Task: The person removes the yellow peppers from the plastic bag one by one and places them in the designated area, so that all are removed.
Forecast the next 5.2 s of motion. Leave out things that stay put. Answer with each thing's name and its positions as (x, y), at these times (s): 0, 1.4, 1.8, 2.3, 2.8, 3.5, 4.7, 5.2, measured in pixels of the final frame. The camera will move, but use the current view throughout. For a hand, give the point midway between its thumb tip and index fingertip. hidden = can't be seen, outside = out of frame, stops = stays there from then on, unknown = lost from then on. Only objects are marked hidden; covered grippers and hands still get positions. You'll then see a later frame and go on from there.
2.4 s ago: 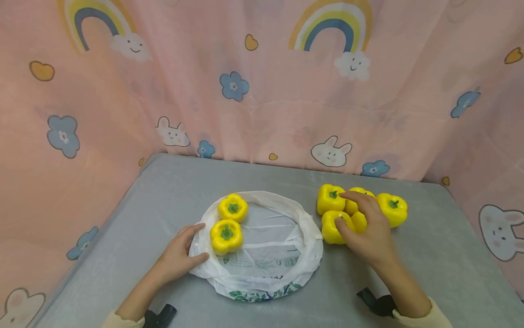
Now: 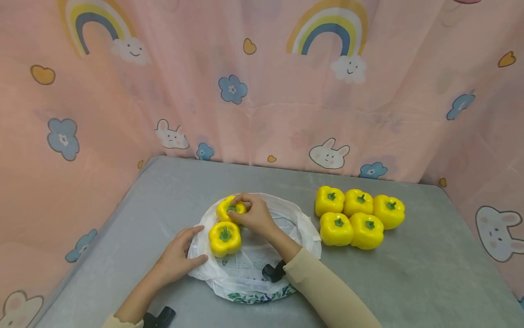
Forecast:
yellow bell pepper: (231, 210) (265, 211) (290, 208) (340, 205) (397, 218) (408, 239) (395, 242) (394, 247)
right hand: (238, 209) (273, 205) (300, 200) (352, 197) (407, 209) (417, 228) (405, 231) (404, 230)

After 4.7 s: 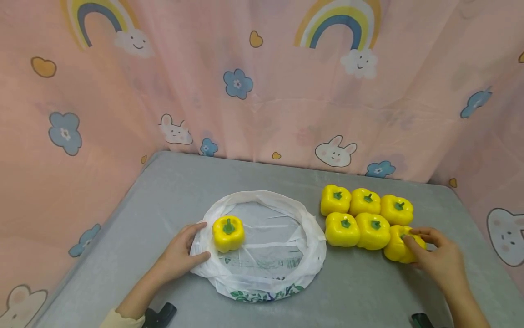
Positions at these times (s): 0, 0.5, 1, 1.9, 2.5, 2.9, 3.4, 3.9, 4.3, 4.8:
yellow bell pepper: (228, 233) (228, 233) (228, 233) (228, 233) (228, 233) (228, 233) (227, 231) (226, 231) (229, 232) (243, 233)
right hand: (414, 233) (412, 232) (405, 226) (316, 208) (256, 213) (235, 224) (227, 227) (225, 231) (228, 232) (242, 233)

